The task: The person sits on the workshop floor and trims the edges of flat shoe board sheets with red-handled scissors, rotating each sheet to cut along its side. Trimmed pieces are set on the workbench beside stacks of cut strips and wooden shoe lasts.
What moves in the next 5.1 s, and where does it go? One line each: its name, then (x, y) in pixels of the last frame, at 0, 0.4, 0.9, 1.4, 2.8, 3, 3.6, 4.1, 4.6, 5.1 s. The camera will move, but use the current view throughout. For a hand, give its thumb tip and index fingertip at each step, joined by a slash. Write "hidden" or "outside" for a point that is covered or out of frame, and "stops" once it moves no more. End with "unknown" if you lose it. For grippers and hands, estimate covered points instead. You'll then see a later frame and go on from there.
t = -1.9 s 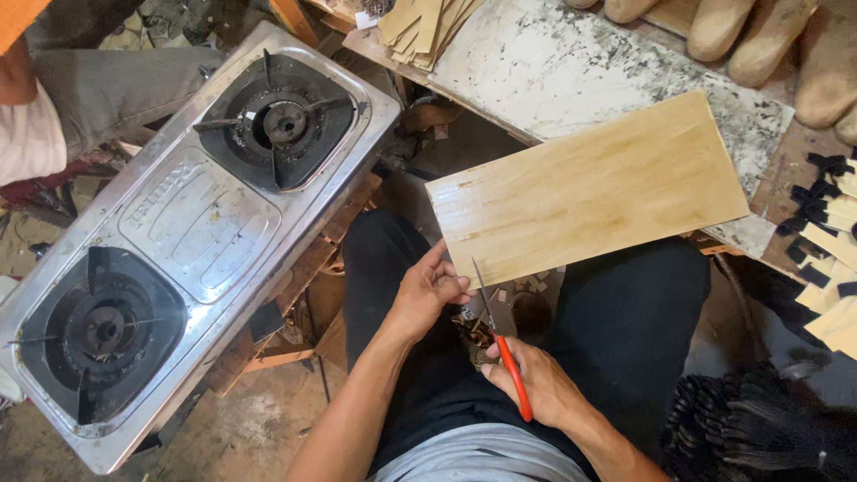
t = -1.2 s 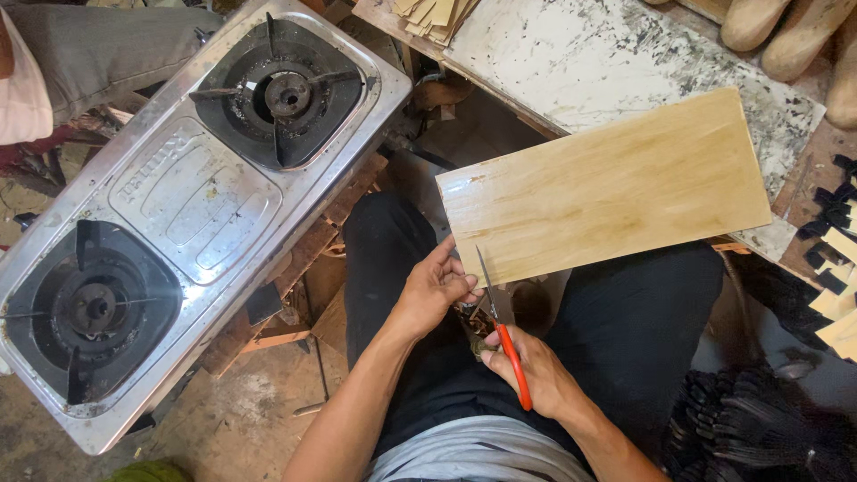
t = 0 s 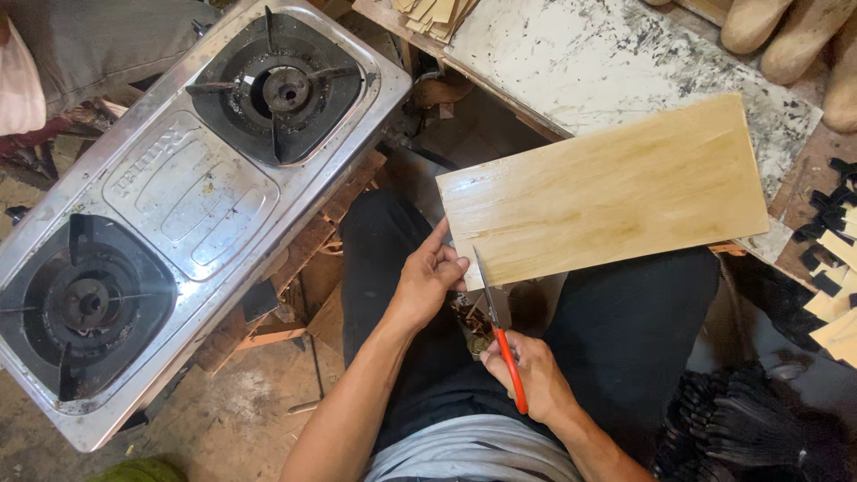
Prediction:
red-handled scissors: (498, 331) (493, 315) (493, 318) (489, 307) (506, 319) (503, 348) (505, 317) (497, 306) (495, 304) (525, 297)
beige shoe board sheet: (605, 191) (610, 205) (611, 203) (610, 215) (627, 238) (613, 232) (630, 242) (638, 255) (638, 253) (678, 262)
narrow beige board strip: hidden hidden hidden hidden hidden hidden hidden (481, 285) (480, 285) (449, 267)
left hand: (466, 263)/(451, 218) (468, 267)/(455, 220) (467, 264)/(454, 222) (465, 251)/(450, 208) (472, 239)/(456, 192) (461, 231)/(457, 186) (471, 254)/(460, 211) (477, 266)/(470, 220) (476, 263)/(465, 217) (448, 246)/(433, 199)
right hand: (483, 356)/(492, 361) (477, 337)/(482, 346) (477, 337)/(485, 348) (472, 327)/(477, 336) (497, 346)/(504, 363) (494, 379)/(494, 388) (491, 344)/(500, 360) (483, 329)/(474, 313) (486, 329)/(482, 325) (510, 323)/(510, 325)

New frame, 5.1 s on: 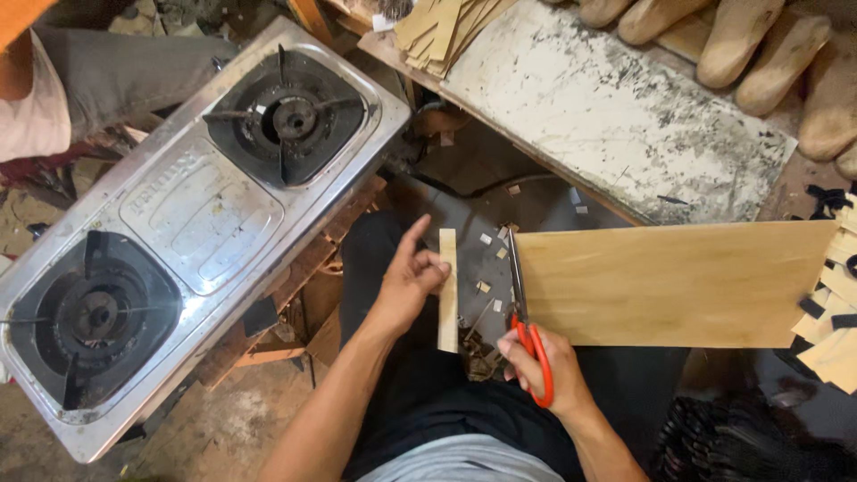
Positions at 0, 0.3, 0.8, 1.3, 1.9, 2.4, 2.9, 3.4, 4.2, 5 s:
red-handled scissors: (521, 319) (517, 331) (492, 359) (505, 358) (463, 453) (511, 417) (529, 389) (515, 388) (500, 366) (504, 370)
beige shoe board sheet: (667, 285) (661, 285) (625, 296) (643, 291) (617, 249) (588, 245) (585, 230) (600, 221) (602, 231) (603, 237)
narrow beige board strip: (447, 289) (436, 148) hidden hidden hidden hidden hidden hidden hidden hidden
left hand: (446, 268)/(432, 223) (421, 157)/(429, 137) outside (466, 303)/(492, 287) (469, 318)/(481, 294) (465, 254)/(443, 202) (459, 296)/(444, 244) (469, 293)/(465, 245) (467, 309)/(464, 261) (475, 310)/(471, 263)
right hand: (506, 345)/(507, 347) (502, 357)/(504, 361) (477, 382)/(484, 379) (498, 396)/(495, 394) outside/(478, 476) (512, 474)/(492, 459) (517, 420)/(525, 427) (499, 416)/(506, 413) (481, 388)/(491, 380) (486, 390)/(496, 395)

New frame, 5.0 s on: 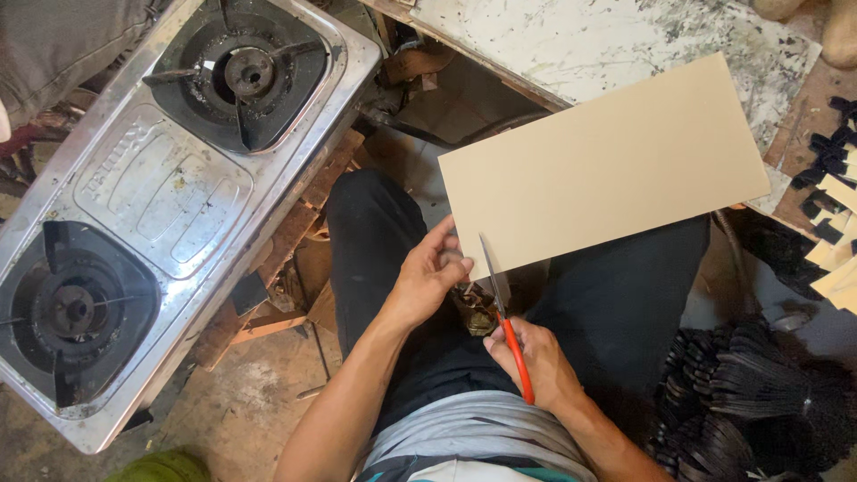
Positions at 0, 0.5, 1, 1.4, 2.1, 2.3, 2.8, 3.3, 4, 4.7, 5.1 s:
red-handled scissors: (505, 320) (505, 299) (501, 299) (499, 292) (496, 294) (495, 291) (497, 303) (494, 280) (498, 272) (628, 232) (611, 244)
beige shoe board sheet: (605, 170) (616, 182) (613, 181) (615, 182) (609, 183) (610, 181) (597, 180) (634, 216) (634, 206) (609, 225) (609, 225)
narrow beige board strip: hidden hidden hidden hidden hidden hidden hidden (475, 256) (480, 250) (465, 190) (411, 2)
left hand: (470, 263)/(463, 212) (473, 253)/(462, 206) (470, 251)/(462, 209) (458, 229)/(450, 187) (455, 216)/(446, 185) (458, 213)/(446, 177) (446, 207)/(433, 167) (471, 239)/(463, 193) (475, 233)/(468, 190) (460, 183)/(456, 153) outside
right hand: (488, 342)/(498, 346) (486, 323)/(491, 331) (484, 321)/(494, 327) (480, 315)/(489, 323) (480, 317)/(491, 324) (480, 318)/(490, 324) (493, 336)/(493, 345) (476, 306)/(479, 307) (483, 297)/(481, 286) (593, 250)/(594, 237) (578, 266)/(579, 246)

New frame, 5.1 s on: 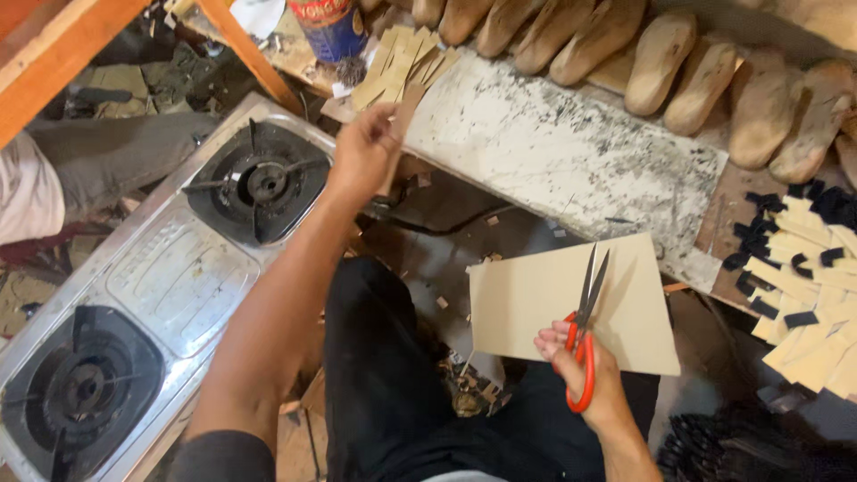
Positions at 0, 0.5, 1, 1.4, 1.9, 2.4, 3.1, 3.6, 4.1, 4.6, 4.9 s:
red-handled scissors: (583, 325) (573, 343) (584, 335) (573, 391) (499, 415) (477, 398) (485, 402) (490, 405) (481, 387) stops
beige shoe board sheet: (570, 307) (570, 307) (569, 307) (540, 278) (542, 249) (545, 259) (551, 265) (551, 266) (563, 283) stops
left hand: (399, 134)/(397, 109) (411, 66)/(417, 35) (481, 317)/(474, 312) (431, 319)/(434, 295) (440, 325)/(438, 285) (443, 340)/(437, 300) (450, 345)/(445, 304) (451, 332)/(436, 285) (458, 348)/(442, 302) (446, 328)/(436, 295) (446, 313)/(438, 279)
right hand: (554, 347)/(555, 328) (548, 364)/(549, 341) (556, 361)/(552, 335) (548, 428)/(543, 402) (483, 443)/(492, 442) (462, 423)/(475, 421) (470, 427)/(481, 429) (474, 426)/(487, 433) (466, 409)/(473, 412) (468, 414)/(479, 421) (474, 417)/(477, 425)

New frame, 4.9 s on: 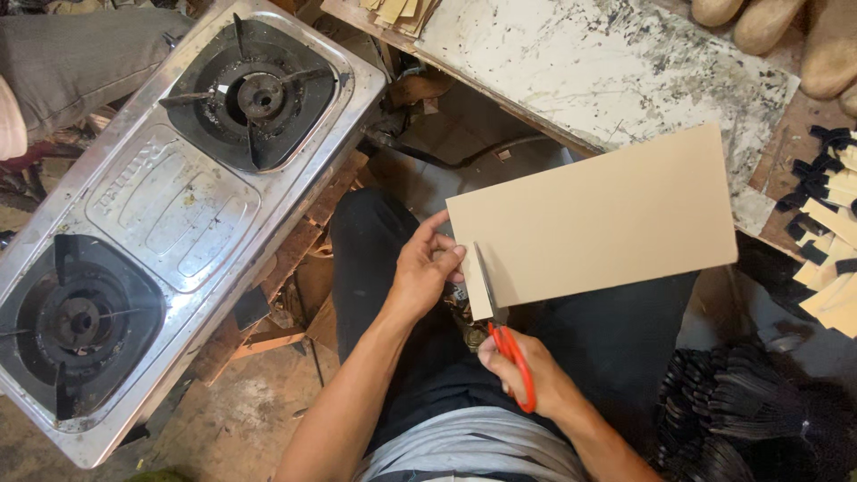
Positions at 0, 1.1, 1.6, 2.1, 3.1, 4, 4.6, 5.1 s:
red-handled scissors: (497, 328) (488, 311) (499, 309) (540, 279) (634, 263) (631, 268) (528, 362) (508, 343)
beige shoe board sheet: (596, 221) (600, 246) (615, 244) (657, 230) (633, 234) (633, 239) (583, 179) (587, 205)
narrow beige board strip: hidden (468, 282) (482, 285) (520, 254) outside hidden hidden hidden
left hand: (463, 250)/(453, 213) (460, 274)/(449, 219) (475, 279)/(462, 218) (509, 250)/(501, 196) (397, 10)/outside (503, 276)/(498, 258) (473, 253)/(475, 230) (473, 282)/(467, 236)
right hand: (488, 354)/(489, 361) (475, 340)/(485, 343) (484, 330)/(489, 326) (520, 302)/(525, 293) (601, 281)/(590, 268) (597, 292)/(586, 274) (517, 391)/(520, 387) (493, 367)/(501, 363)

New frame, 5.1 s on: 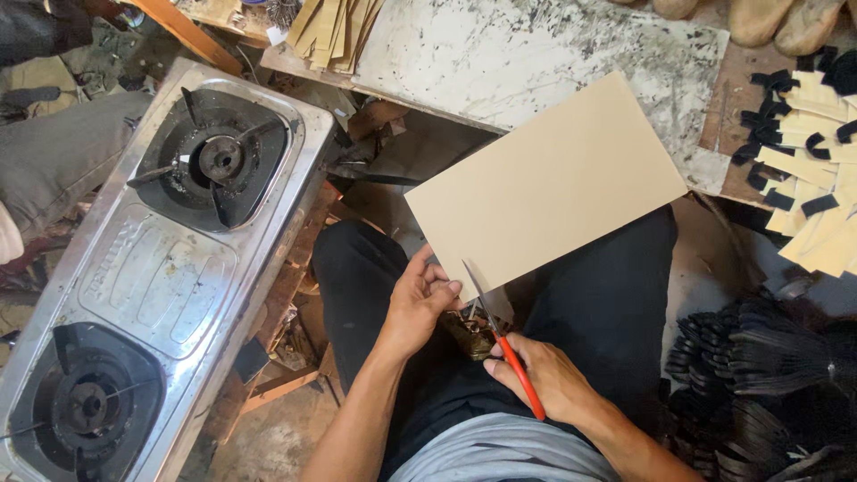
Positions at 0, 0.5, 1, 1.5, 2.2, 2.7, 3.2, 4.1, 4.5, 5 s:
red-handled scissors: (501, 339) (503, 345) (507, 347) (510, 348) (501, 331) (505, 331) (496, 324) (502, 331) (493, 317) (499, 310)
beige shoe board sheet: (545, 189) (554, 201) (559, 204) (560, 203) (566, 216) (569, 214) (561, 226) (563, 237) (572, 242) (592, 241)
left hand: (455, 285)/(442, 242) (461, 292)/(452, 248) (466, 295)/(456, 251) (461, 279)/(438, 233) (465, 290)/(445, 243) (460, 278)/(444, 239) (458, 268)/(440, 228) (448, 255)/(437, 224) (459, 272)/(441, 222) (470, 275)/(453, 221)
right hand: (488, 366)/(499, 360) (490, 372)/(501, 362) (493, 374)/(504, 372) (498, 373)/(513, 379) (488, 356)/(495, 357) (490, 356)/(504, 361) (483, 349)/(492, 353) (501, 361)/(506, 372) (478, 344)/(493, 352) (482, 332)/(482, 323)

